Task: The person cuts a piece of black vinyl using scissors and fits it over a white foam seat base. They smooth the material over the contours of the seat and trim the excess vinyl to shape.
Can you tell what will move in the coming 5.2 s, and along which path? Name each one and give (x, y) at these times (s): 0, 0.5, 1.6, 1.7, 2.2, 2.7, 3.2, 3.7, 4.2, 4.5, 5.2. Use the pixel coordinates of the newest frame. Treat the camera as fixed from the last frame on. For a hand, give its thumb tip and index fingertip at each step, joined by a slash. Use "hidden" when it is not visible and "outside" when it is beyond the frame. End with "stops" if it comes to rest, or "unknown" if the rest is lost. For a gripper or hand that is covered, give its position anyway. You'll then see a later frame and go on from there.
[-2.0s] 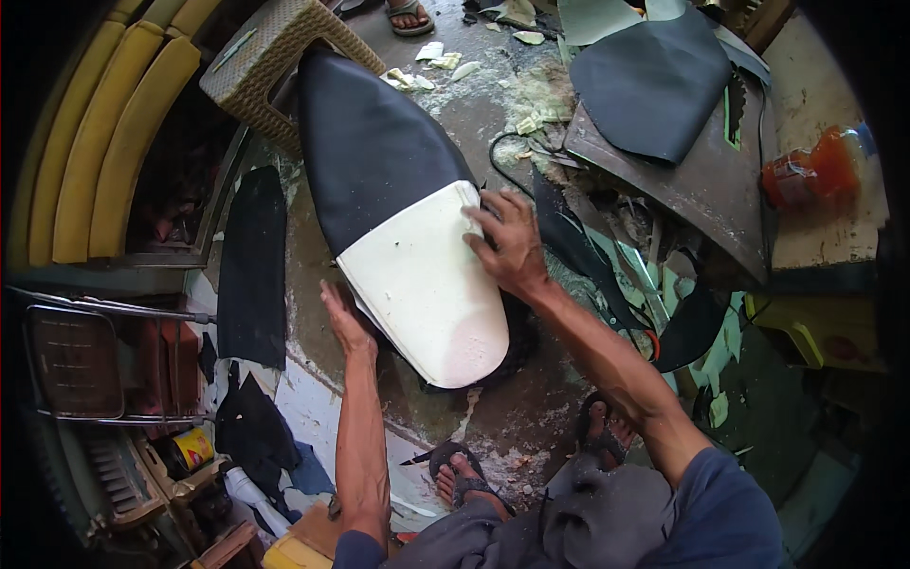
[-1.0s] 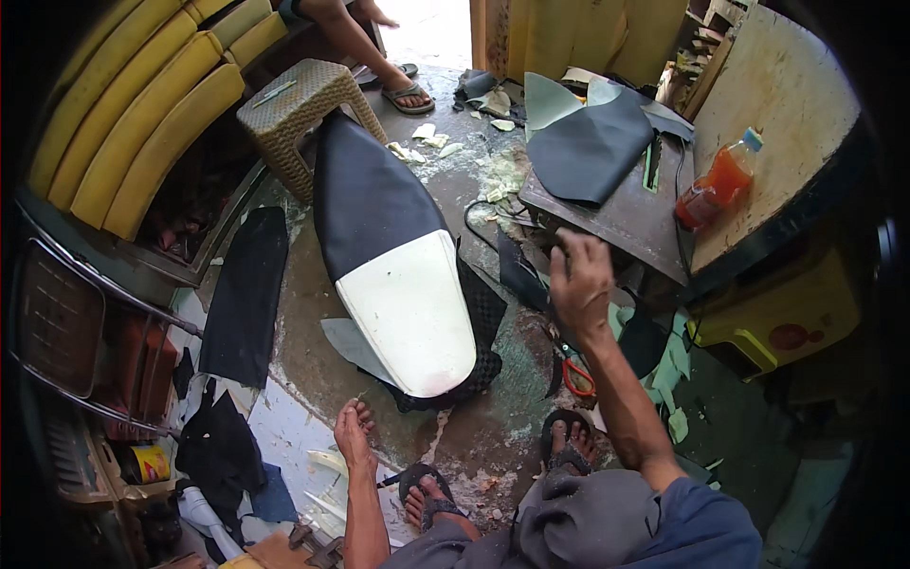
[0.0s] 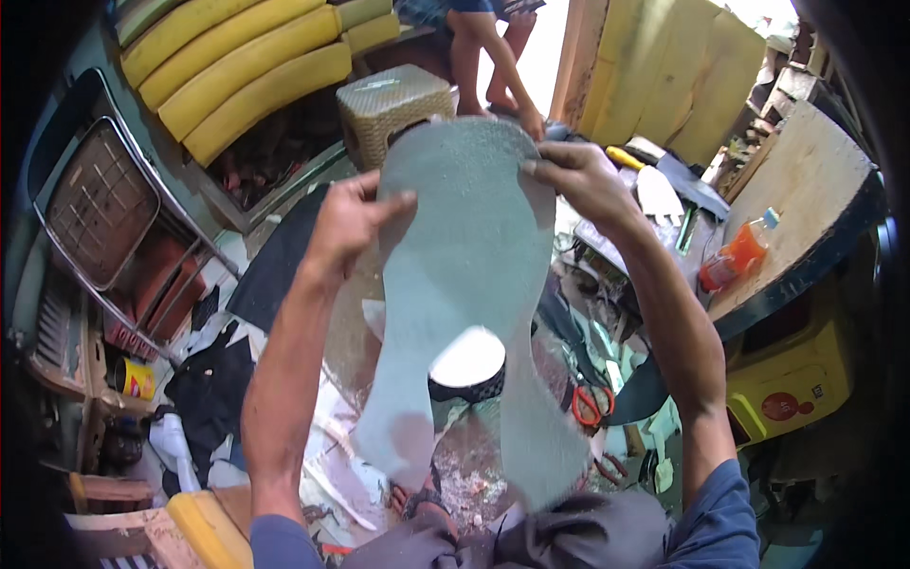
black vinyl piece with two flaps: (466, 249) (441, 240) (455, 315) (455, 314) (459, 307) (416, 300) (377, 310) stops
left hand: (413, 198)/(411, 185) (396, 298)/(408, 278) (421, 371)/(419, 365) (422, 371)/(418, 363) (450, 348)/(445, 331) (436, 338)/(432, 319) (395, 356)/(389, 331) (394, 355)/(401, 328) stops
right hand: (526, 167)/(523, 162) (508, 284)/(492, 271) (502, 360)/(499, 345) (504, 359)/(502, 342) (515, 333)/(520, 324) (434, 374)/(435, 361) (443, 316)/(461, 289) (452, 294)/(455, 278) (447, 315)/(448, 290) (455, 293)/(455, 281) (438, 328)/(447, 312)

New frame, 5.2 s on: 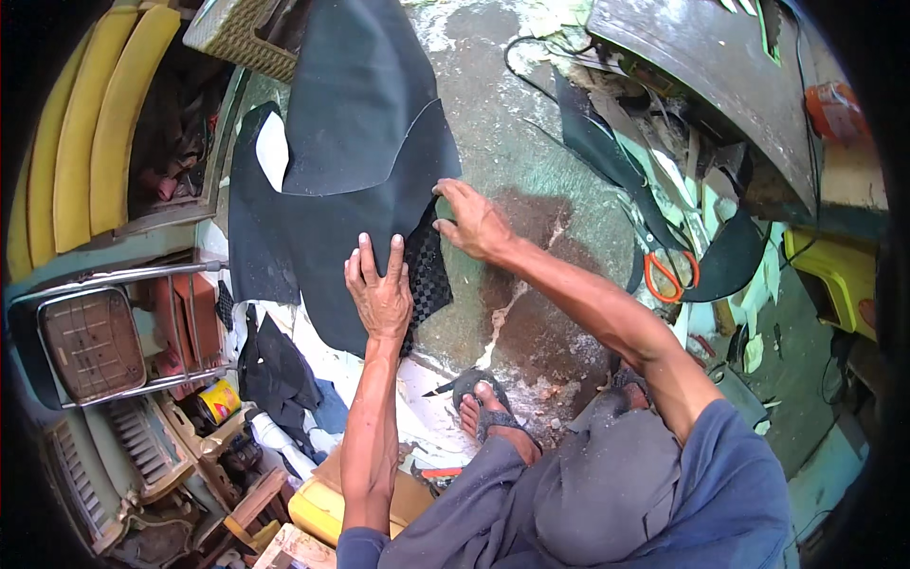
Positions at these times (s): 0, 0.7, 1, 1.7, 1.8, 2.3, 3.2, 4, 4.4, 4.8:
black and white motorcycle seat: (355, 142) (355, 142) (355, 142) (355, 142) (355, 142) (355, 142) (355, 142) (304, 172) (268, 218) (204, 299)
black vinyl piece with two flaps: (346, 235) (342, 236) (342, 238) (341, 236) (340, 236) (341, 236) (351, 250) (349, 252) (356, 251) (325, 240)
black checkered vinyl piece: (428, 277) (438, 272) (433, 265) (436, 265) (435, 265) (436, 263) (424, 270) (371, 302) stops
left hand: (398, 269)/(398, 238) (405, 269)/(396, 239) (406, 269)/(396, 239) (408, 256)/(406, 218) (410, 255)/(406, 217) (413, 253)/(408, 216) (399, 328)/(363, 302) (398, 341)/(373, 315) (394, 338)/(378, 314) (330, 334)/(320, 310)
right hand: (437, 211)/(439, 186) (461, 222)/(468, 211) (449, 209)/(450, 199) (451, 200)/(450, 192) (450, 198)/(449, 191) (444, 195)/(445, 183) (440, 188)/(442, 179) (431, 173)/(426, 145) (447, 166)/(447, 129) (484, 188)/(482, 164)

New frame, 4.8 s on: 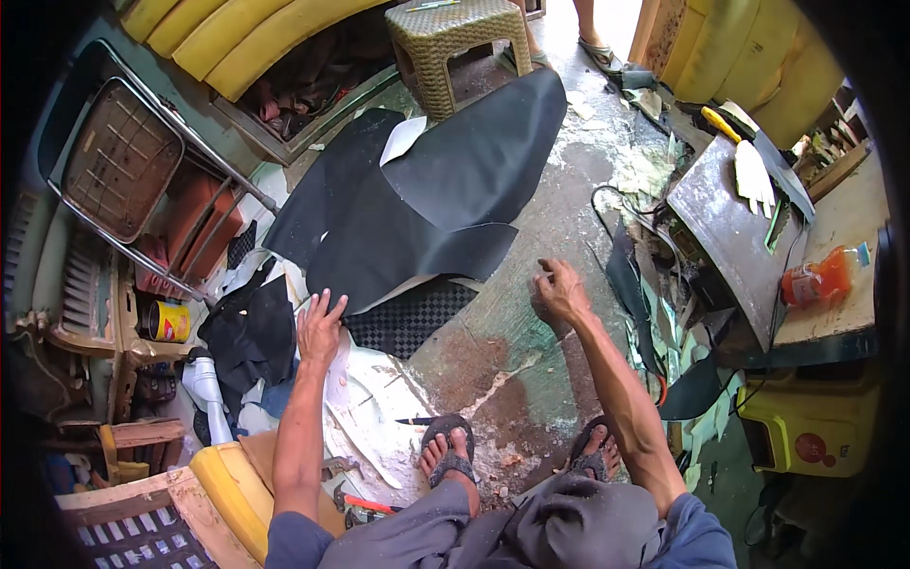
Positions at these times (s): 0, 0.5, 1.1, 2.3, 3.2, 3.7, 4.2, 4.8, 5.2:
black and white motorcycle seat: (455, 178) (455, 178) (431, 178) (464, 275) (473, 257) (468, 267) (456, 265) (466, 262) (466, 262)
black vinyl piece with two flaps: (381, 249) (264, 314) (251, 337) stops
left hand: (336, 325)/(344, 300) (180, 354)/(174, 341) (407, 297)/(381, 257) (477, 336)/(475, 335) (485, 342)/(486, 334) (481, 343)/(481, 336) (476, 344)/(479, 347) (416, 339)/(414, 339) (315, 243)/(314, 244)
right hand: (537, 276)/(541, 260) (544, 293)/(544, 282) (530, 165)/(528, 175) (645, 382)/(656, 365) (522, 185)/(532, 178) (493, 182)/(513, 196) (488, 181)/(494, 169) (556, 436)/(567, 439) (557, 429)/(571, 436)

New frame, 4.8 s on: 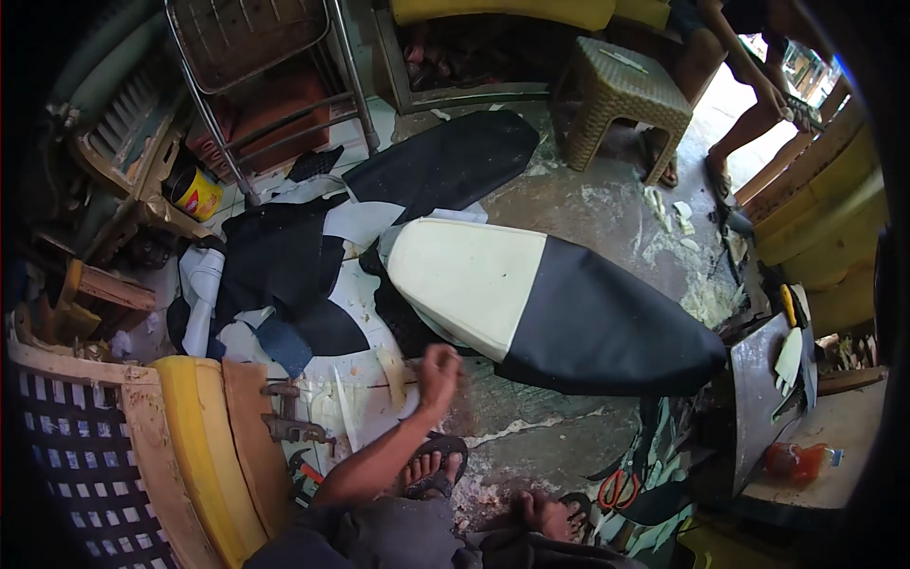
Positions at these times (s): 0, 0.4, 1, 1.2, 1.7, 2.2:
long black vinyl piece: (444, 165) (444, 165) (444, 165) (444, 165) (445, 164) (447, 123)
left hand: (457, 352)/(454, 350) (401, 207)/(398, 207) (407, 233)/(408, 216) (416, 242)/(419, 218) (397, 238)/(407, 230) (420, 78)/(413, 80)

